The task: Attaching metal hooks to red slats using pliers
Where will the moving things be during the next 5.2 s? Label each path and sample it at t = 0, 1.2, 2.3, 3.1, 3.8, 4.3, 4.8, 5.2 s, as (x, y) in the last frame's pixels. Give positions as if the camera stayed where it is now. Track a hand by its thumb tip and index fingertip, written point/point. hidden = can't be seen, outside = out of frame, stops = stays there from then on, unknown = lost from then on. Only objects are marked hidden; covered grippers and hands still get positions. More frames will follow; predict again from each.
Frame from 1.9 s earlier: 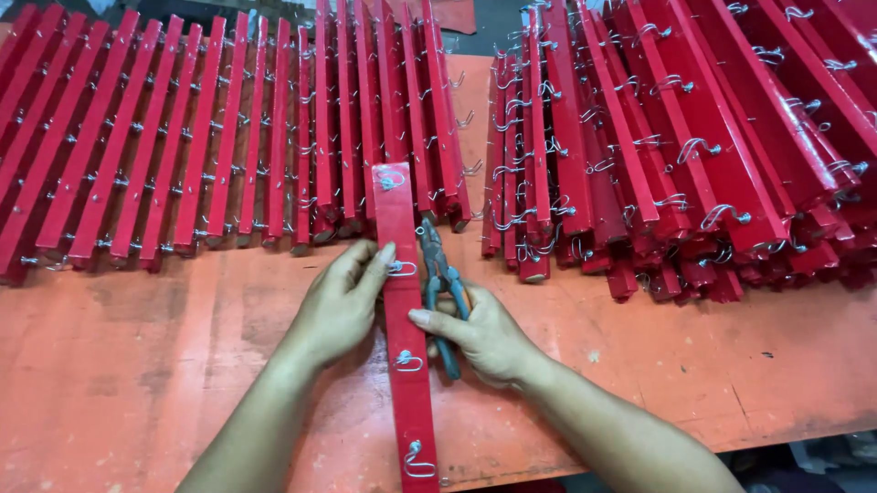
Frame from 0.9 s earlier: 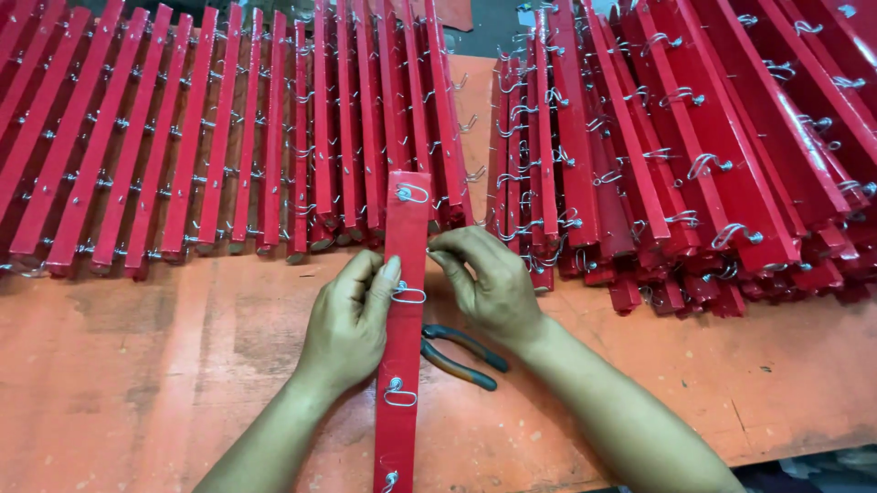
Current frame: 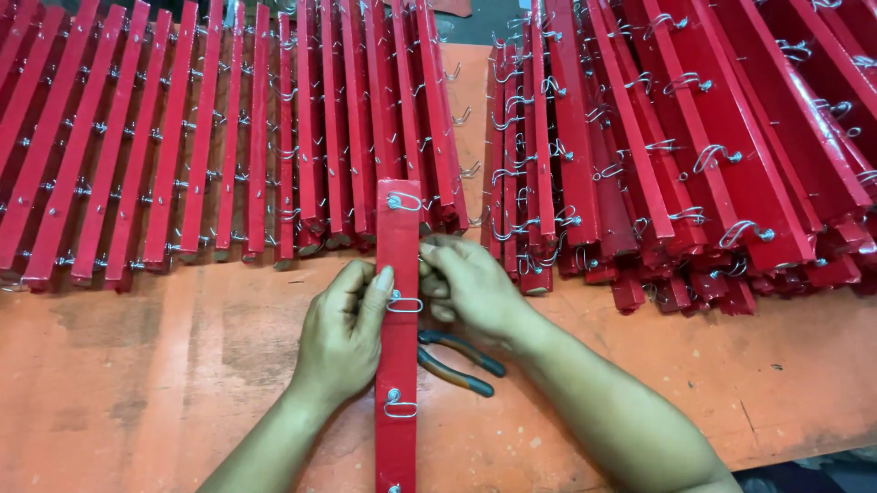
red slat with metal hooks: (396, 396) (389, 403) (383, 402) (389, 398) (393, 353) (374, 237) (292, 209) (277, 205)
left hand: (390, 273)/(393, 301) (382, 274)/(390, 303) (372, 271)/(382, 301) (381, 271)/(386, 298) (341, 256)/(361, 258) (365, 263)/(379, 259) (289, 240)/(305, 237) (281, 237)/(299, 243)
right hand: (417, 248)/(413, 269) (418, 264)/(413, 255) (413, 257)/(406, 255) (416, 243)/(404, 270) (377, 340)/(381, 329) (412, 248)/(401, 246) (368, 332)/(370, 356) (360, 345)/(356, 343)

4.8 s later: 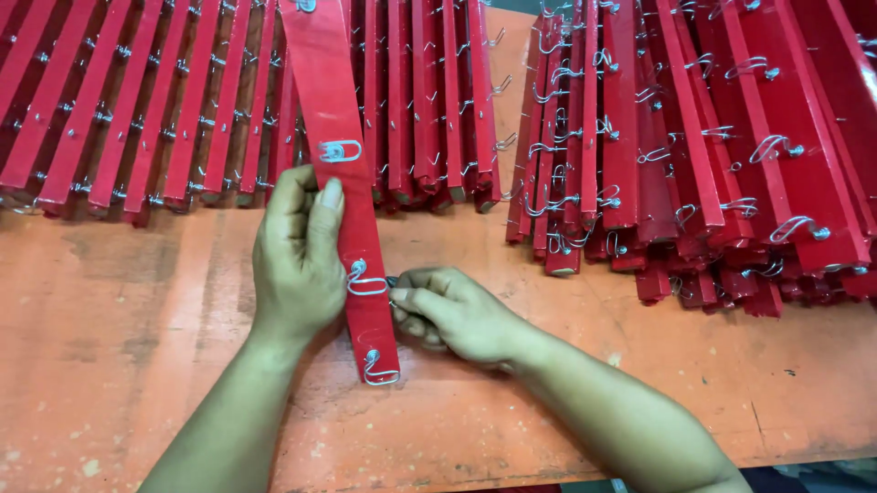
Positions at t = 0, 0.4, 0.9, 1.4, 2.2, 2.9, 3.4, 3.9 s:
red slat with metal hooks: (337, 151) (320, 145) (325, 147) (328, 145) (336, 151) (343, 153) (339, 154) (322, 148)
left hand: (331, 184)/(346, 184) (321, 181)/(338, 190) (322, 178)/(339, 192) (324, 173)/(342, 181) (336, 183)/(350, 199) (340, 182)/(357, 198) (337, 185)/(356, 198) (318, 181)/(335, 186)
right hand: (395, 294)/(396, 318) (391, 305)/(384, 303) (394, 311)/(389, 303) (394, 307)/(389, 302) (402, 324)/(385, 304) (417, 327)/(389, 311) (402, 313)/(399, 328) (398, 299)/(396, 316)

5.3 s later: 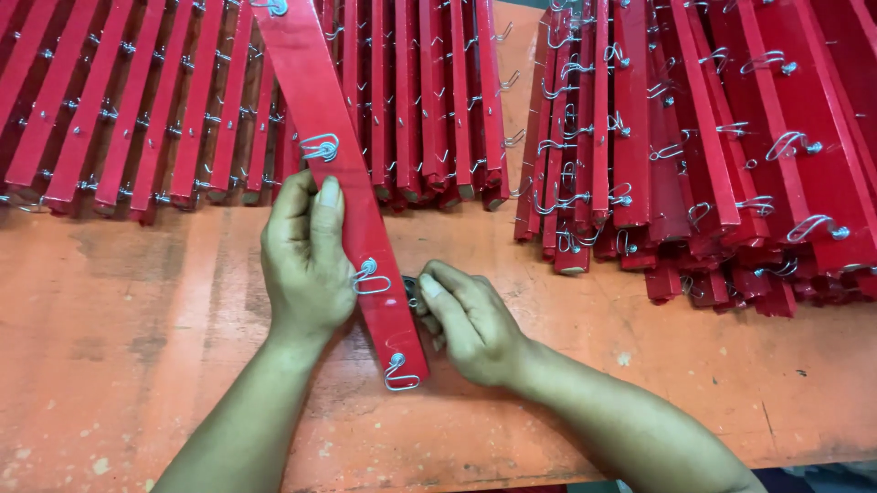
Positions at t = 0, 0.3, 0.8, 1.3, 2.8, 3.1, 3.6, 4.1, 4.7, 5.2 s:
red slat with metal hooks: (332, 151) (329, 150) (308, 128) (307, 81) hidden hidden hidden hidden hidden hidden
red slat with metal hooks: hidden hidden hidden hidden hidden outside outside outside outside (771, 154)
left hand: (328, 183)/(349, 189) (327, 187)/(348, 188) (303, 171)/(334, 194) (241, 144)/(259, 119) (408, 195)/(418, 156) (714, 136)/(727, 90) outside outside outside (596, 203)/(563, 182)
right hand: (427, 280)/(417, 314) (412, 293)/(416, 314) (369, 309)/(399, 304) (307, 145)/(347, 145) (511, 208)/(530, 205) (814, 155)/(851, 146) outside outside outside (791, 130)/(793, 125)

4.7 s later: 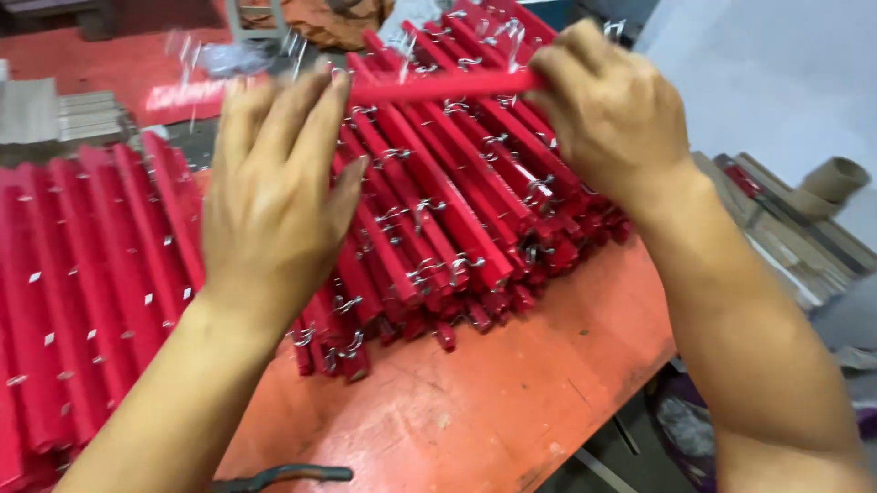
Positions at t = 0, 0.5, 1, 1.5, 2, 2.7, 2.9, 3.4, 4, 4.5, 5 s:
pliers with teal and orange handles: (267, 479) (267, 479) (267, 479) (267, 479) (267, 479) (267, 479) (258, 483) (292, 432) (274, 366) (275, 360) (263, 386)
red slat with metal hooks: (359, 93) (147, 399) outside outside outside outside outside outside outside outside outside
left hand: (353, 157)/(334, 76) (203, 397)/(170, 393) outside outside/(12, 355) outside/(61, 413) outside/(71, 437) (91, 491)/(59, 441) outside/(54, 442) outside/(60, 439) (100, 488)/(71, 432) outside/(51, 434)
right hand: (527, 83)/(539, 67) (320, 265)/(343, 244) (215, 406)/(218, 400) outside outside outside outside (275, 476)/(278, 457) (175, 456)/(220, 456) (176, 439)/(214, 440) (121, 432)/(237, 464)

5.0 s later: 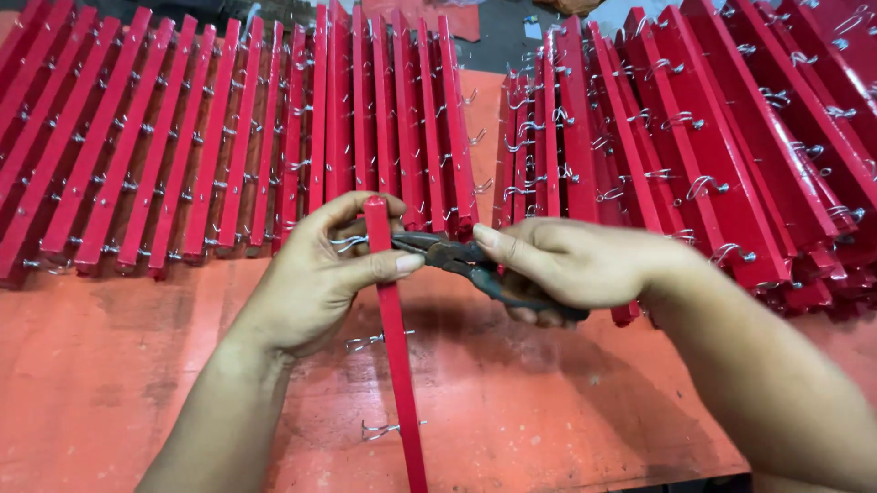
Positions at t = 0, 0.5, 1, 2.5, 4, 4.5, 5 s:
pliers with teal and orange handles: (480, 267) (450, 309) (470, 310) (474, 317) (511, 339) (497, 335) (457, 378)
red slat with metal hooks: (408, 426) (421, 415) (441, 401) (446, 399) (425, 422) (419, 420) (417, 407)
left hand: (415, 262)/(405, 212) (430, 247)/(417, 208) (403, 232)/(369, 182) (405, 298)/(405, 294) (446, 355)/(430, 312) (436, 351)/(417, 309) (431, 337)/(414, 296)
right hand: (477, 234)/(526, 306) (461, 280)/(444, 334) (439, 355)/(450, 337) (419, 383)/(442, 319) (529, 358)/(510, 362) (499, 347)/(521, 363) (464, 354)/(464, 426)

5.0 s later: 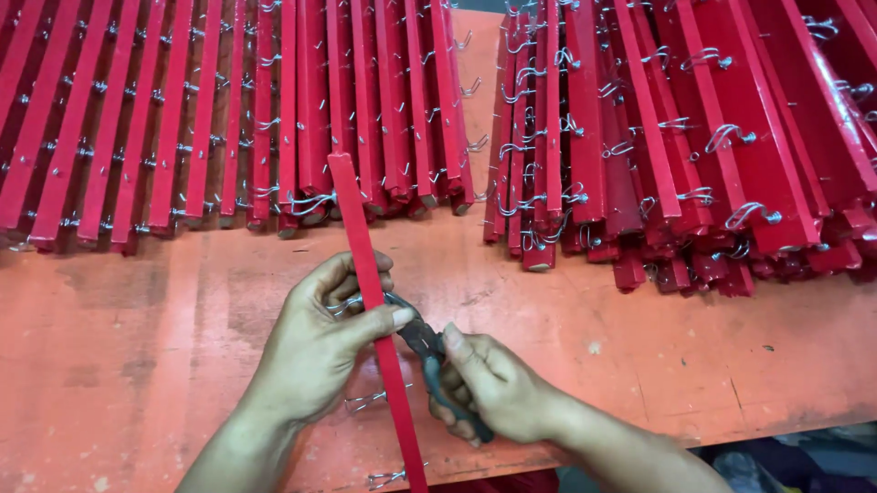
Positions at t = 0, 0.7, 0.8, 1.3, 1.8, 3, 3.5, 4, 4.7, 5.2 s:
pliers with teal and orange handles: (436, 359) (441, 328) (453, 306) (479, 249) (481, 250) (532, 283) (537, 276) (470, 306) (491, 263) (527, 217)
red slat with metal hooks: (395, 389) (405, 345) (416, 314) (438, 255) (430, 262) (417, 270) (425, 269) (398, 250) (409, 245) (461, 216)
left hand: (409, 314)/(391, 269) (412, 221)/(363, 135) (399, 203)/(340, 107) (382, 233)/(397, 226) (463, 297)/(446, 220) (455, 296)/(435, 242) (464, 296)/(445, 242) (436, 273)/(416, 220) (430, 240)/(409, 218) (460, 318)/(451, 305)
right hand: (445, 331)/(447, 405) (403, 403)/(419, 359) (413, 380)/(448, 351) (433, 308)/(451, 280) (439, 309)/(439, 228) (541, 315)/(527, 294) (546, 307)/(553, 300) (489, 285)/(468, 334) (447, 330)/(451, 227) (531, 214)/(502, 204)

